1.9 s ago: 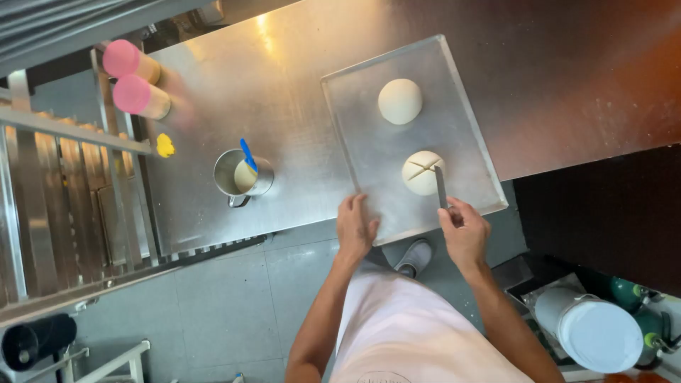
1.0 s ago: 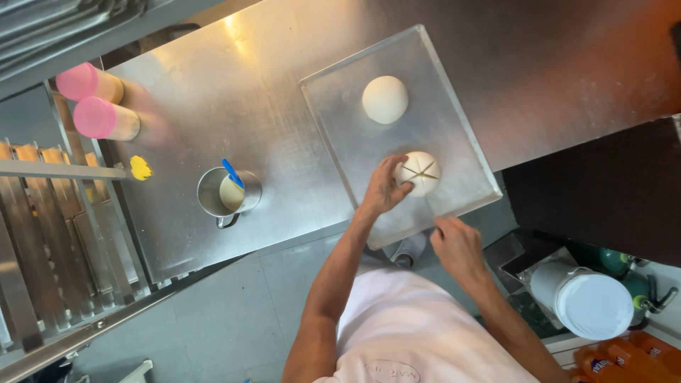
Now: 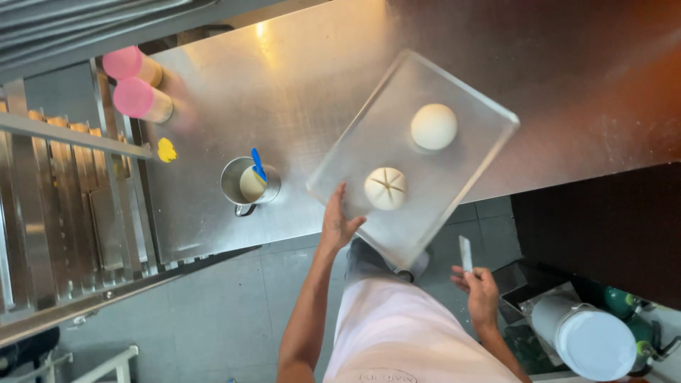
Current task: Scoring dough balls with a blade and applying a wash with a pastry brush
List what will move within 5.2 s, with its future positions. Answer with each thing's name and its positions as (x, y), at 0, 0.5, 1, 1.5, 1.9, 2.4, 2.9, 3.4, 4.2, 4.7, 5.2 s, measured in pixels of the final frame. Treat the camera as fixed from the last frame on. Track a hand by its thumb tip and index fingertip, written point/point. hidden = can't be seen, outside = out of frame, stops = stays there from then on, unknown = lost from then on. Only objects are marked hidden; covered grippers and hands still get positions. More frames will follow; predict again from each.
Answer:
thin metal scoring blade: (466, 255) (479, 200) (411, 166) (371, 163) (363, 163) (372, 176) (360, 167) (483, 175) (483, 152) (459, 145) (454, 151)
left hand: (364, 219)/(341, 185) (366, 209)/(332, 171) (375, 193)/(346, 151) (372, 190)/(346, 152) (371, 188)/(346, 150) (370, 189)/(343, 152) (368, 186)/(342, 151) (371, 205)/(333, 181) (452, 179)/(436, 150) (452, 174)/(440, 143) (448, 172)/(438, 144)
right hand: (468, 274)/(466, 274) (481, 214)/(480, 217) (413, 184)/(415, 183) (389, 163)/(386, 166) (382, 161)/(382, 165) (381, 190)/(380, 185) (366, 179)/(364, 176) (487, 197)/(492, 195) (488, 172)/(492, 168) (468, 158)/(465, 150) (462, 168)/(462, 165)

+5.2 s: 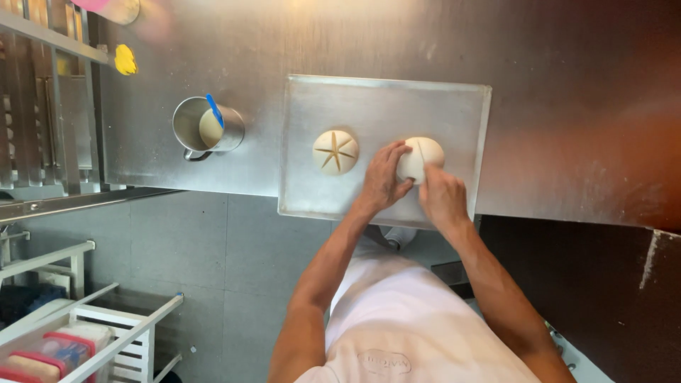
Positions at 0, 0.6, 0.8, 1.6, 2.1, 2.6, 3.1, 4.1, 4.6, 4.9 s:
metal baking tray with two dough balls: (384, 152) (379, 145) (393, 144) (412, 167) stops
thin metal scoring blade: (424, 161) (522, 242) (495, 235) (455, 162) (441, 125) (433, 104) (494, 200) (418, 160) (406, 117) (400, 109)
left hand: (411, 180)/(409, 149) (293, 207)/(278, 200) (324, 234)/(316, 229) (404, 160)/(392, 123) (423, 148)/(425, 105) (420, 143)/(422, 105) (409, 148)/(406, 107) (374, 215)/(362, 190) (400, 152)/(388, 108) (398, 150)/(389, 109)
right hand: (425, 181)/(426, 179) (514, 260)/(517, 257) (491, 258)/(496, 251) (453, 186)/(460, 178) (443, 141)/(444, 135) (436, 124)/(436, 115) (495, 226)/(500, 211) (423, 183)/(424, 172) (410, 140)/(410, 128) (406, 130)/(405, 118)

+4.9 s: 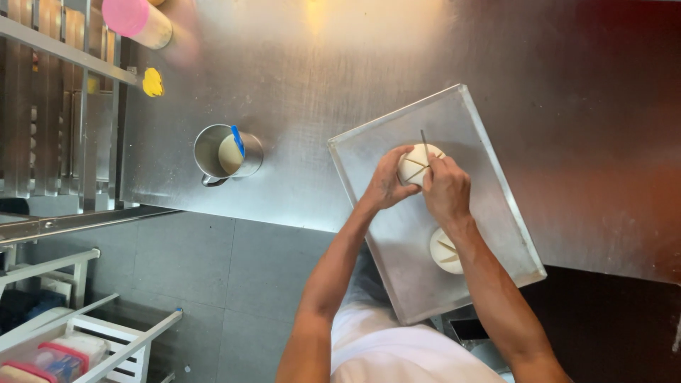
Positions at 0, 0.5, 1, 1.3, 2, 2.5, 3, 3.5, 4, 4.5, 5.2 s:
metal baking tray with two dough balls: (436, 204) (436, 204) (436, 204) (436, 204) (430, 209) (409, 210) (400, 210) stops
thin metal scoring blade: (426, 149) (490, 234) (443, 200) (437, 190) (526, 254) (533, 268) (505, 252) (467, 252) (458, 244) (554, 246) hidden
left hand: (421, 189)/(414, 147) (420, 207)/(411, 153) (422, 202)/(413, 152) (422, 198)/(413, 149) (368, 193)/(354, 170) (347, 162)/(349, 153) (384, 170)/(391, 130) (432, 253)/(425, 200) (428, 254)/(422, 198) (384, 297)/(370, 262) (184, 186)/(180, 176)
right hand: (430, 171)/(430, 158) (493, 269)/(506, 249) (449, 222)/(451, 211) (445, 212)/(443, 200) (528, 276)/(530, 276) (533, 288)/(532, 288) (512, 272)/(515, 271) (483, 263)/(479, 260) (483, 259)/(479, 261) (549, 267)/(557, 264) (231, 165)/(247, 139)

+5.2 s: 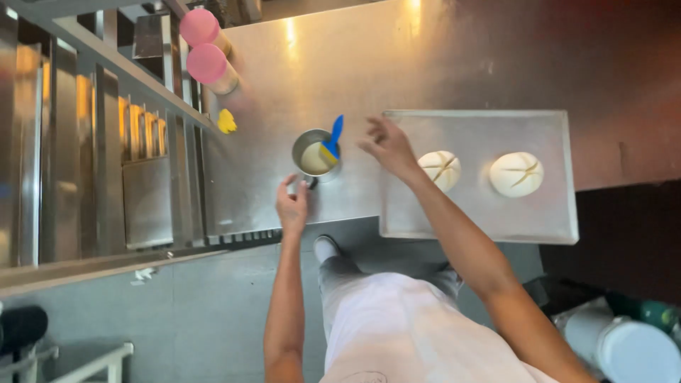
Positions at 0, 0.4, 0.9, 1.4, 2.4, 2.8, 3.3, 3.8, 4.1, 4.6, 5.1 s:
blue-handled pastry brush: (333, 140) (317, 161) (361, 151) (381, 159) (479, 169) (442, 184) (578, 177) (541, 192) (556, 187) (593, 172) (510, 191)
left hand: (305, 183)/(297, 177) (300, 190)/(303, 196) (304, 187)/(303, 191) (298, 182)/(300, 187) (307, 311)/(309, 311) (278, 314)/(280, 314) (311, 289)/(311, 291) (321, 302)/(318, 306) (300, 281)/(300, 285) (337, 301)/(333, 308) (300, 273)/(300, 273)
right hand: (359, 143)/(367, 119) (300, 167)/(305, 164) (344, 142)/(347, 148) (373, 147)/(376, 151) (483, 164)/(485, 169) (446, 199)/(437, 189) (593, 170)/(592, 174) (545, 201)/(552, 187) (565, 185)/(565, 181) (614, 165)/(608, 167) (518, 195)/(508, 182)

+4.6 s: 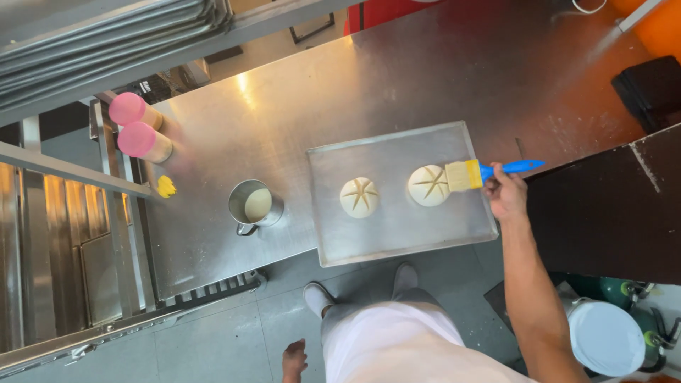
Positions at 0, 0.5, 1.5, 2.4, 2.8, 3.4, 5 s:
metal baking tray with two dough balls: (401, 195) (401, 195) (401, 195) (402, 198) (404, 216) (442, 306) hidden
blue-handled pastry brush: (490, 171) (418, 202) (386, 195) (264, 188) stops
left hand: (301, 338)/(300, 345) (260, 317)/(262, 316) (227, 336)/(232, 339) (338, 262)/(341, 264) (390, 288)/(390, 287) outside outside
right hand: (496, 164)/(493, 166) (415, 208)/(403, 197) (367, 198)/(369, 195) (336, 234)/(340, 224) (561, 305)/(555, 302) (562, 271)/(556, 267) unknown

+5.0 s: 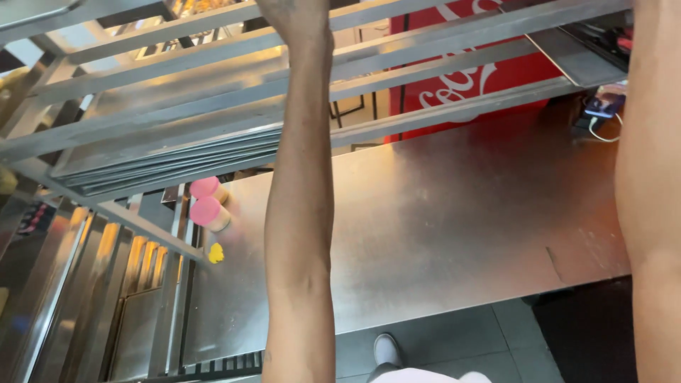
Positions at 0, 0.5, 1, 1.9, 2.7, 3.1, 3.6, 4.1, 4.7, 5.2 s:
metal baking tray with three dough balls: hidden hidden (659, 296) (429, 259) (438, 252) stops
thin metal scoring blade: (554, 265) (554, 265) (554, 265) (554, 265) (604, 322) (597, 252) (516, 305) (411, 270) (393, 263) (387, 259)

